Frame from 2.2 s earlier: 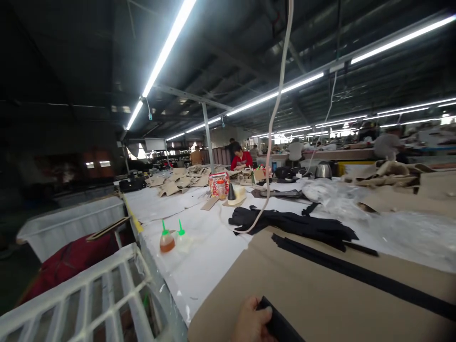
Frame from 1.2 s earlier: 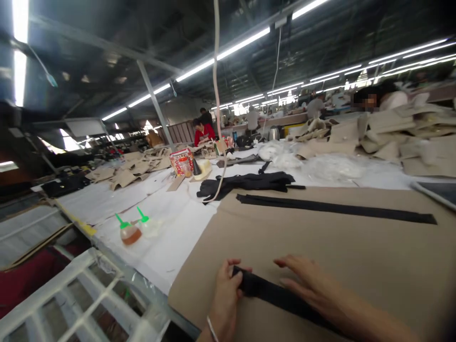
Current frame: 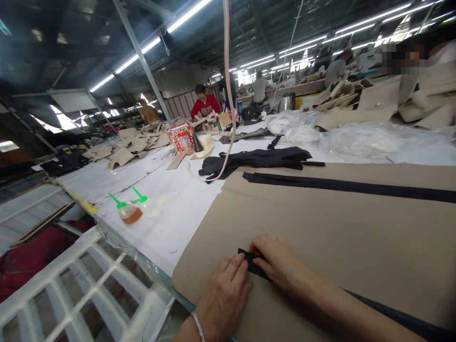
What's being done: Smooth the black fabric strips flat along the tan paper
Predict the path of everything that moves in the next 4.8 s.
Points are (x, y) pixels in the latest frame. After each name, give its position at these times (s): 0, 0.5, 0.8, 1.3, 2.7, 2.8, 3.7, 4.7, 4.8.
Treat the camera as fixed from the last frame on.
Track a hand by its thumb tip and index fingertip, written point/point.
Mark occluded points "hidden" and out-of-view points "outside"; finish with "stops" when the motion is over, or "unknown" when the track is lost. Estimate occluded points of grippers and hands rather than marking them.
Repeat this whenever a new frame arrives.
black fabric strip: (363, 302) (359, 302) (350, 299) (347, 299) (339, 294) (338, 293) (384, 312) (404, 320) (415, 323)
left hand: (245, 281)/(251, 264) (240, 278)/(247, 262) (240, 278)/(245, 262) (238, 278)/(245, 262) (236, 278)/(244, 261) (237, 278)/(245, 261) (234, 277)/(245, 265) (240, 270)/(262, 262) (241, 270)/(263, 262)
right hand: (260, 259)/(253, 259) (259, 259)/(248, 259) (258, 263)/(248, 264) (258, 269)/(250, 266) (265, 269)/(242, 255) (264, 268)/(242, 256) (269, 264)/(261, 267) (290, 283)/(279, 282) (297, 285)/(286, 287)

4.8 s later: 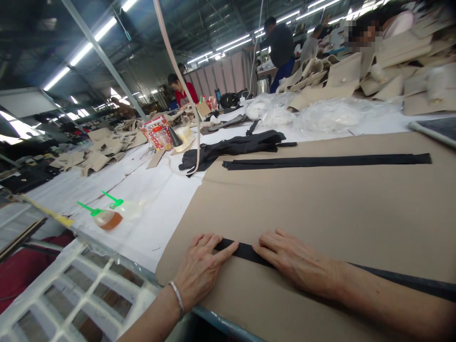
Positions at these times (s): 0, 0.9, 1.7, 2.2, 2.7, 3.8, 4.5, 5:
black fabric strip: (356, 268) (414, 287) (386, 288) (383, 295) (384, 295) (402, 304) (407, 309) (435, 318)
left hand: (220, 253)/(240, 242) (254, 262)/(272, 250) (252, 265)/(286, 256) (331, 291)/(365, 280) (333, 291)/(377, 283) (397, 309)/(454, 304) (419, 311)/outside (443, 317)/outside
right hand: (269, 256)/(260, 260) (293, 263)/(292, 268) (359, 285)/(354, 290) (381, 294)/(379, 298) (443, 315)/(437, 317) outside outside outside

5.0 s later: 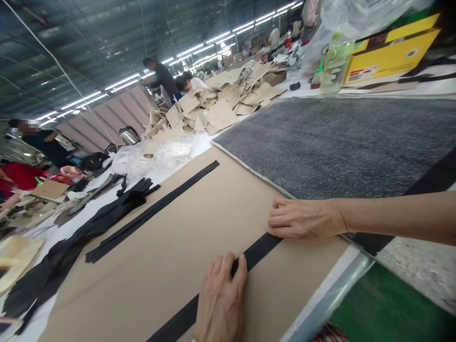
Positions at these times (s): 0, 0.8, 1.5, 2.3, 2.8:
black fabric strip: (217, 290) (231, 276) (235, 273) (228, 279) (230, 277)
left hand: (226, 279)/(245, 258) (266, 249)/(276, 231) (271, 244)/(279, 222) (267, 264)/(270, 239) (273, 260)/(272, 239)
right hand: (279, 231)/(279, 236) (288, 223)/(292, 227) (293, 218)/(299, 224) (307, 218)/(280, 216) (323, 220)/(289, 211)

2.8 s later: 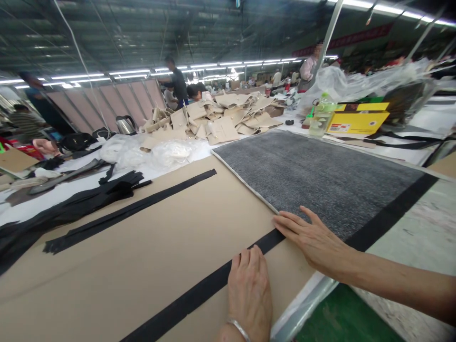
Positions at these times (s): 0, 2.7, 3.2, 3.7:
black fabric strip: (214, 283) outside (73, 337) (147, 201)
left hand: (257, 270)/(258, 250) outside outside (52, 234)/(47, 234)

